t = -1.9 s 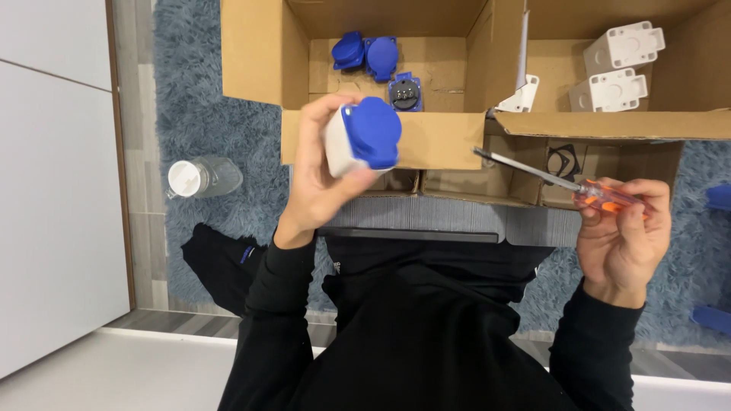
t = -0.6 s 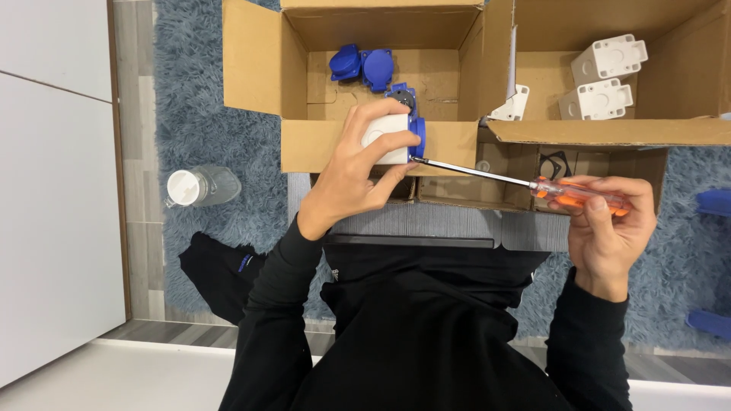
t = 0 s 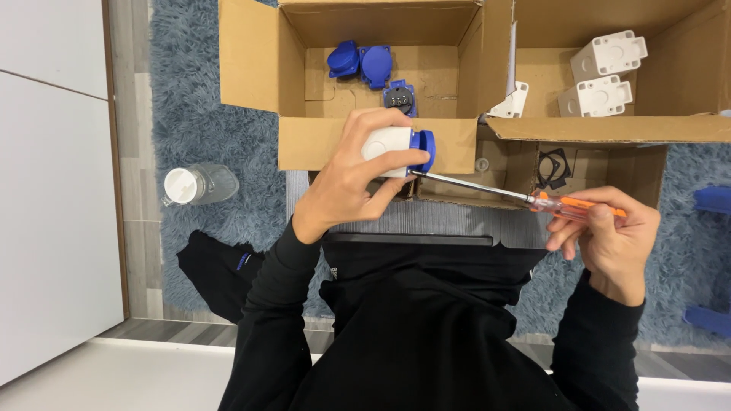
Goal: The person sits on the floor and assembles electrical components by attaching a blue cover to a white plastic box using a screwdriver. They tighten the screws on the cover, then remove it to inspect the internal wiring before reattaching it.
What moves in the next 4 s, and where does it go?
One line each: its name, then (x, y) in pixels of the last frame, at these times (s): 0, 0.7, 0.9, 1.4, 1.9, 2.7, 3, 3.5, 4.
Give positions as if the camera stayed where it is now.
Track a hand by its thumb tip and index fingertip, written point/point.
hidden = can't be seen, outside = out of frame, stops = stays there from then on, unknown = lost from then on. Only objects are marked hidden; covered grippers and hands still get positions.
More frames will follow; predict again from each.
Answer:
right hand: (595, 202)/(567, 201) (568, 218)/(581, 201) (561, 220)/(582, 207) (575, 206)/(570, 196) (578, 215)/(570, 189) (560, 217)/(584, 199) (578, 195)/(562, 199) (560, 219)/(577, 202) (572, 206)/(581, 190)

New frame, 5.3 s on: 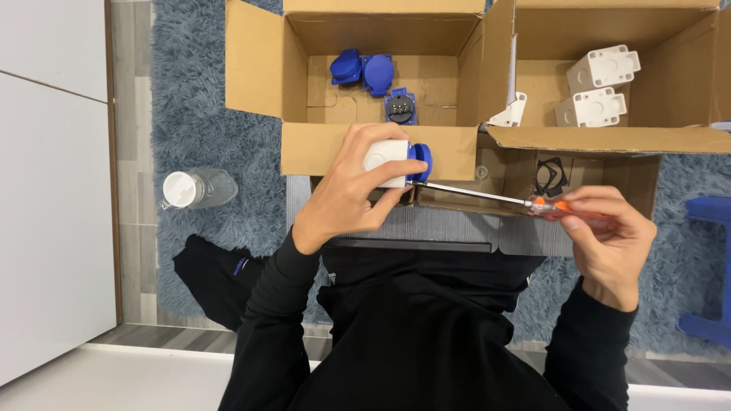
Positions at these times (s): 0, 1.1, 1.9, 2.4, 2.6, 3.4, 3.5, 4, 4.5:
orange-handled screwdriver: (531, 204) (519, 203) (511, 202) (505, 207) (512, 203) (540, 197) (543, 202) (541, 213) (538, 218)
blue socket cover: (419, 163) (408, 163) (363, 217) (376, 220) (369, 219) (397, 172) (400, 171) (414, 176) (414, 177)
white plastic box: (387, 162) (376, 162) (334, 209) (352, 220) (346, 219) (365, 171) (369, 172) (384, 177) (384, 179)
small metal screw: hidden (402, 183) (389, 182) (379, 193) (370, 187) hidden hidden hidden hidden
left hand: (403, 181)/(423, 168) (391, 180)/(411, 166) (355, 228)/(366, 191) (368, 238)/(379, 199) (365, 236)/(372, 197) (389, 193)/(383, 161) (398, 193)/(392, 166) (415, 204)/(397, 176) (417, 195)/(409, 186)
right hand: (565, 216)/(573, 205) (555, 211)/(559, 199) (543, 217)/(552, 206) (537, 221)/(546, 211) (543, 218)/(553, 210) (586, 215)/(593, 200) (594, 215)/(600, 202) (596, 226)/(605, 213) (593, 232)/(601, 216)

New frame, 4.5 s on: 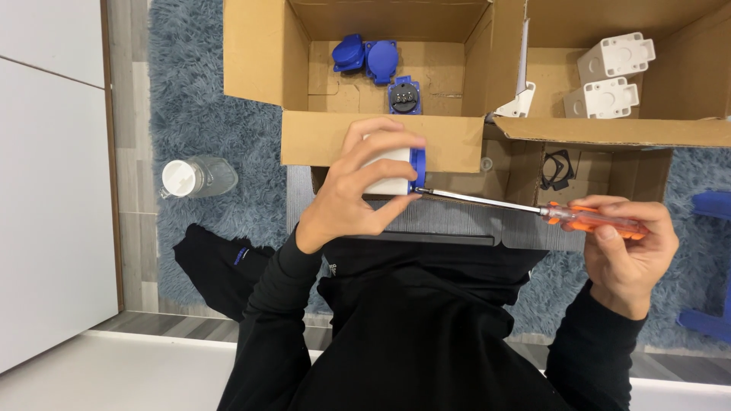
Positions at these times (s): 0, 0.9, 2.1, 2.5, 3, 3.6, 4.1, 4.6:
orange-handled screwdriver: (545, 211) (539, 214) (533, 208) (528, 213) (533, 210) stops
left hand: (421, 186)/(413, 177) (417, 187)/(430, 183) (415, 185)/(428, 178) stops
right hand: (601, 226)/(610, 211) (584, 230)/(588, 210) (561, 227)/(583, 210) (575, 208)/(562, 207) (565, 230)/(588, 214) (573, 222)/(581, 211) (582, 206)/(571, 204) (573, 224)/(567, 199)

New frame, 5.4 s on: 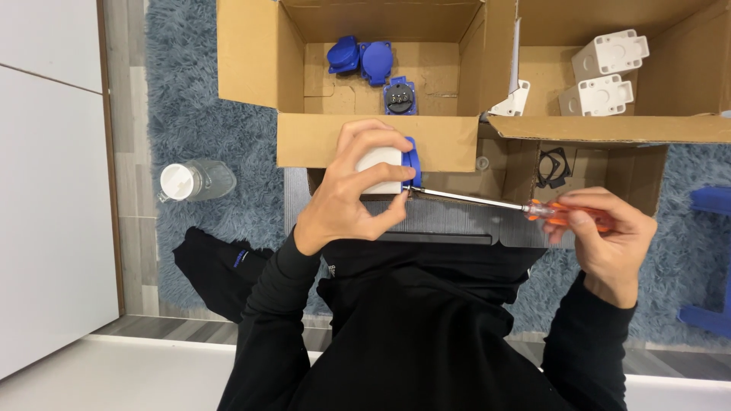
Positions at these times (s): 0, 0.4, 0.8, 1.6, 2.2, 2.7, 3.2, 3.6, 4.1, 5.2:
orange-handled screwdriver: (527, 209) (525, 205) (523, 204) (554, 205) (551, 194) (537, 160) (540, 165) (615, 223) (481, 184) (543, 230)
blue socket cover: (411, 163) (406, 160) (388, 158) (412, 246) (445, 267) (450, 300) (445, 301) (447, 262) (456, 252) (419, 229)
white plastic box: (379, 167) (374, 166) (356, 166) (387, 245) (418, 253) (431, 275) (426, 278) (427, 248) (436, 245) (432, 229)
small metal screw: (408, 188) (404, 185) hidden hidden hidden (495, 156) (503, 163) (464, 197) (378, 175) hidden
left hand: (404, 188)/(411, 178) (397, 182)/(405, 173) (388, 175)/(386, 171) (409, 270)/(408, 264) (426, 263)/(450, 253) (434, 307)/(468, 287) (430, 316)/(462, 293) (443, 288)/(458, 251) (455, 271)/(462, 247) (417, 247)/(436, 227)
right hand: (571, 207)/(562, 201) (560, 220)/(568, 207) (556, 219)/(564, 210) (613, 217)/(643, 203) (611, 212)/(622, 195) (570, 207)/(615, 157) (557, 201)/(598, 159) (703, 253)/(656, 226) (542, 205)/(573, 194) (603, 252)/(609, 239)

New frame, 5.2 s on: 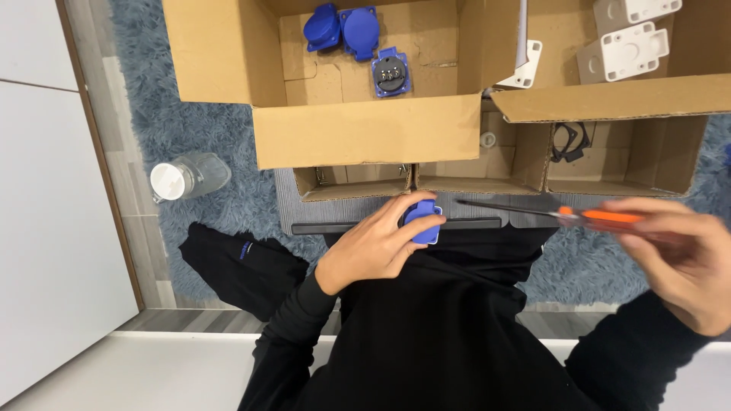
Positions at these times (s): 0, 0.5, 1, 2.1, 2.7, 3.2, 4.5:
orange-handled screwdriver: (562, 215) (542, 212) (532, 213) (644, 265) stops
blue socket cover: (423, 221) (423, 224) (429, 222) (456, 255) (370, 214) (367, 217) (414, 197)
black rubber gasket: hidden hidden hidden (463, 228) (636, 192) (578, 141) (578, 141)
left hand: (421, 240)/(441, 219) (422, 240)/(438, 224) (435, 238)/(446, 225) (454, 282)/(452, 256) (380, 242)/(368, 202) (347, 241)/(365, 193) (383, 194)/(421, 175)
right hand: (632, 236)/(640, 222) (591, 233)/(599, 217) (568, 238)/(577, 220) (478, 235)/(471, 235) (650, 186)/(661, 182) (492, 243)/(481, 236) (536, 218)/(513, 212)

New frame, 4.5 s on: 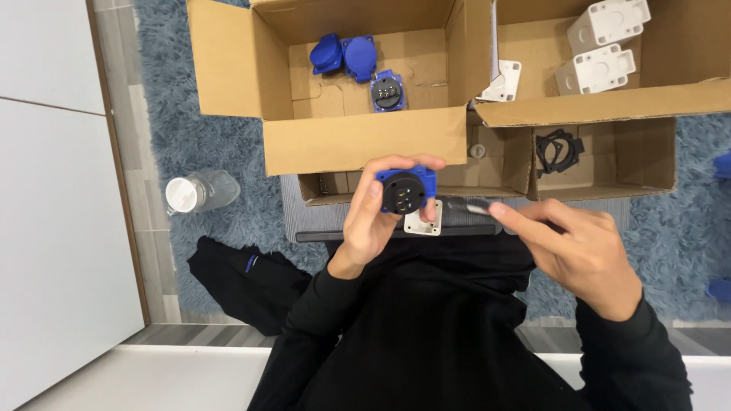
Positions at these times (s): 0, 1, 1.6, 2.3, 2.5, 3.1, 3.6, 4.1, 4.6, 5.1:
blue socket cover: (405, 190) (432, 187) (426, 185) (408, 192) (391, 182) (397, 185) (399, 187) (391, 175) (400, 176) (400, 186)
slim black-handled metal tool: (480, 207) (481, 203) (476, 200) (462, 206) (472, 201) (454, 201) (447, 206) (455, 199) (452, 200) (448, 212)
left hand: (378, 186)/(412, 170) (422, 176)/(446, 168) (415, 173)/(440, 166) (399, 182)/(426, 171) (372, 170)/(403, 161) (381, 167)/(409, 162) (381, 173)/(413, 165) (370, 162)/(391, 152) (383, 160)/(406, 153) (390, 177)/(417, 162)
right hand: (522, 214)/(498, 205) (521, 205)/(486, 201) (517, 198)/(480, 200) (499, 210)/(462, 207) (503, 205)/(470, 198) (483, 202)/(448, 197) (466, 209)/(437, 199) (471, 203)/(450, 189) (471, 202)/(449, 193) (459, 217)/(435, 203)

